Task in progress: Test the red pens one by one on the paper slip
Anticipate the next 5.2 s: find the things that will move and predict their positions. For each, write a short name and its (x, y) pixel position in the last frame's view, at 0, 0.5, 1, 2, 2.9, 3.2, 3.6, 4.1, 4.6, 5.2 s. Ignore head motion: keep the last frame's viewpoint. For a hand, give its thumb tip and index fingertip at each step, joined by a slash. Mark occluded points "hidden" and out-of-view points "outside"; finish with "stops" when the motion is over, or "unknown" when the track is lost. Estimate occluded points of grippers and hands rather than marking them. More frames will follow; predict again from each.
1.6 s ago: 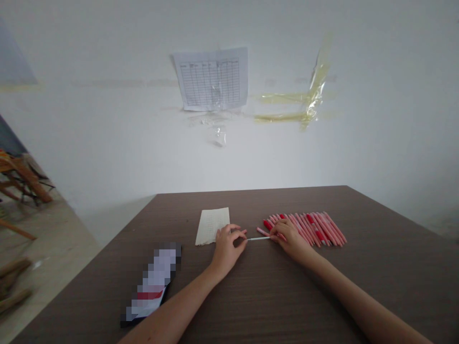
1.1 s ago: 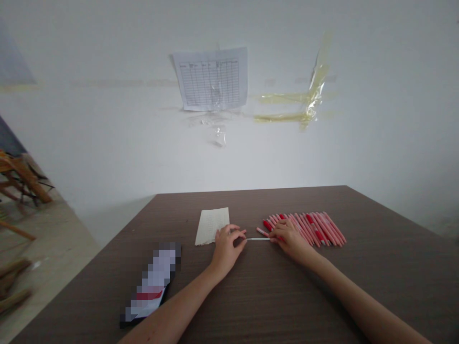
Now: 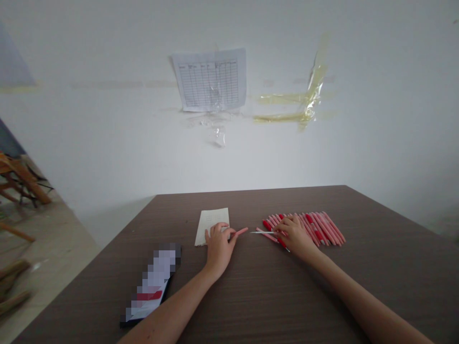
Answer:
pink pen front section: (240, 232) (242, 232) (245, 234) (249, 236) (251, 238) (249, 237) (244, 231) (242, 230) stops
thin white pen refill: (264, 232) (265, 231) (264, 234) (263, 235) (263, 237) (262, 237) (257, 229) (254, 227) stops
pink pen rear barrel: (267, 235) (267, 235) (267, 235) (267, 235) (267, 235) (267, 235) (267, 235) (267, 235) (268, 231) (272, 226)
left hand: (237, 233)/(236, 235) (236, 233)/(237, 232) (239, 234)/(240, 233) (242, 236)/(244, 235) (243, 239)/(245, 237) (243, 237)/(244, 236) (239, 233)/(239, 232) (236, 232)/(237, 231) stops
right hand: (276, 231)/(274, 232) (277, 231)/(274, 232) (275, 233)/(272, 234) (270, 236)/(269, 233) (268, 237)/(268, 238) (268, 236)/(268, 237) (271, 235)/(272, 233) (272, 239)/(275, 240) (276, 234)/(276, 236) (279, 228)/(280, 228)

